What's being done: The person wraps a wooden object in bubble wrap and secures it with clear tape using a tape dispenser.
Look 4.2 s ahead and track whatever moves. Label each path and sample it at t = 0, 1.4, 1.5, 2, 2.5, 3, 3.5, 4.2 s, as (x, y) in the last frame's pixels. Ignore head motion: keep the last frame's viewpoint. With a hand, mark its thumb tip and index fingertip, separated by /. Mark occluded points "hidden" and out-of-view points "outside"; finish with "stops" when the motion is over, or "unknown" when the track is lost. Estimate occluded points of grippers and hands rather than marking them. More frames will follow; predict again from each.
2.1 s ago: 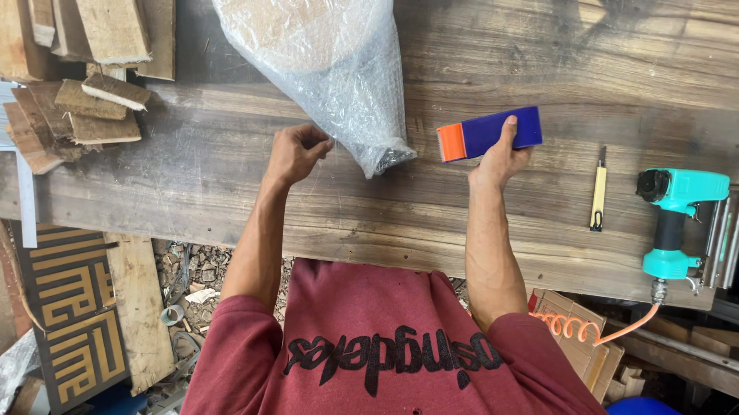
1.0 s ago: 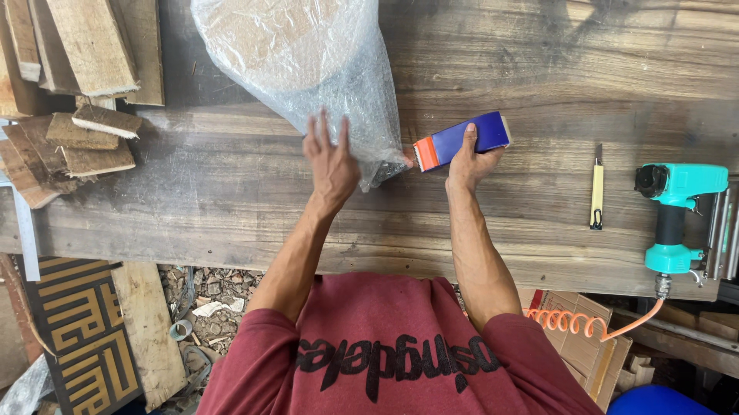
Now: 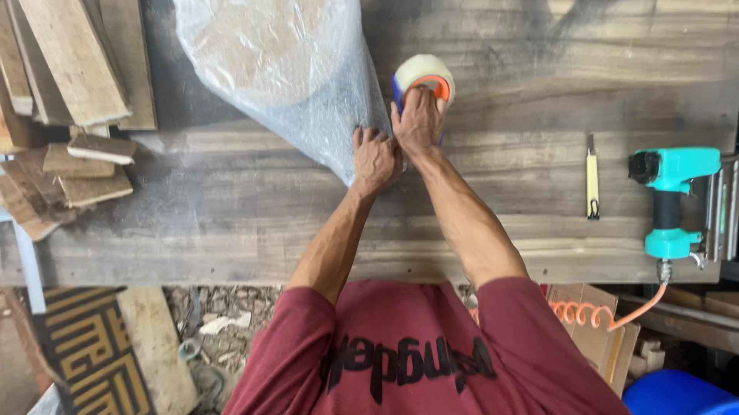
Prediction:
bubble-wrapped wooden object: (291, 81) (289, 83) (290, 80) (286, 86) (285, 93) (286, 94) (287, 94) (313, 121)
blue and orange tape dispenser: (421, 92) (443, 132) (443, 132) (443, 132) (443, 132) (451, 123) stops
left hand: (399, 150)/(395, 148) (377, 160)/(361, 135) (368, 163)/(334, 136) (357, 162)/(309, 161) (337, 176)/(301, 169) (324, 166)/(295, 173) (328, 166)/(300, 172) (351, 197)/(328, 204)
right hand: (393, 105)/(412, 91) (371, 180)/(379, 159) (371, 179)/(382, 161) (353, 178)/(363, 158) (350, 200)/(363, 180) (424, 146)/(441, 115) (432, 145)/(440, 128) (376, 161)/(407, 118)

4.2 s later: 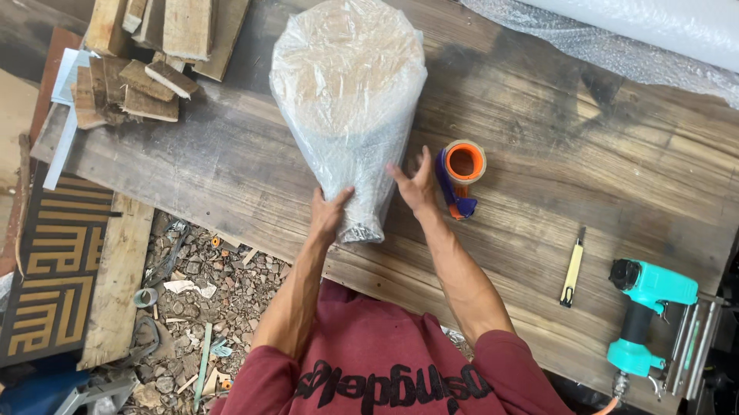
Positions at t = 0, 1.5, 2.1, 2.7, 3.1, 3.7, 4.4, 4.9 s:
bubble-wrapped wooden object: (348, 113) outside outside outside stops
blue and orange tape dispenser: (461, 174) (461, 174) (461, 174) (461, 174) (465, 170) (406, 176) (234, 127) (194, 101)
left hand: (353, 187)/(332, 190) outside outside outside (341, 136)/(341, 101) (385, 193)/(391, 185) (251, 157)/(242, 149) (227, 137)/(212, 118)
right hand: (387, 166)/(426, 144) outside outside (352, 51)/(381, 37) (433, 176)/(456, 158) (394, 198)/(390, 193) (313, 190)/(315, 166) (308, 182)/(316, 162)

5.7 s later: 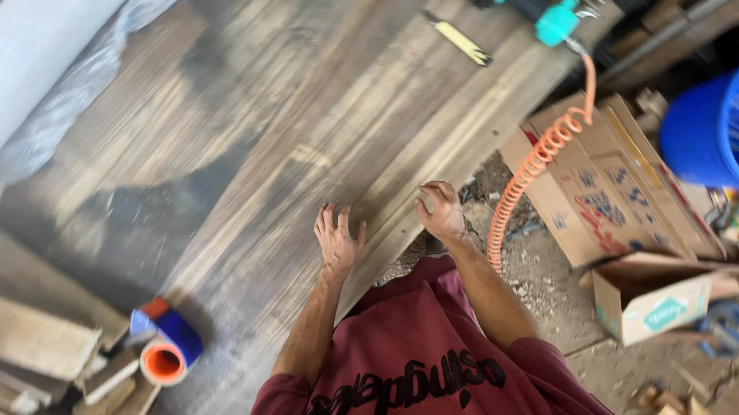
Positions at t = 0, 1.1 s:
left hand: (363, 224)/(349, 208) (550, 181)/(552, 169)
right hand: (417, 198)/(418, 189) (589, 180)/(601, 172)

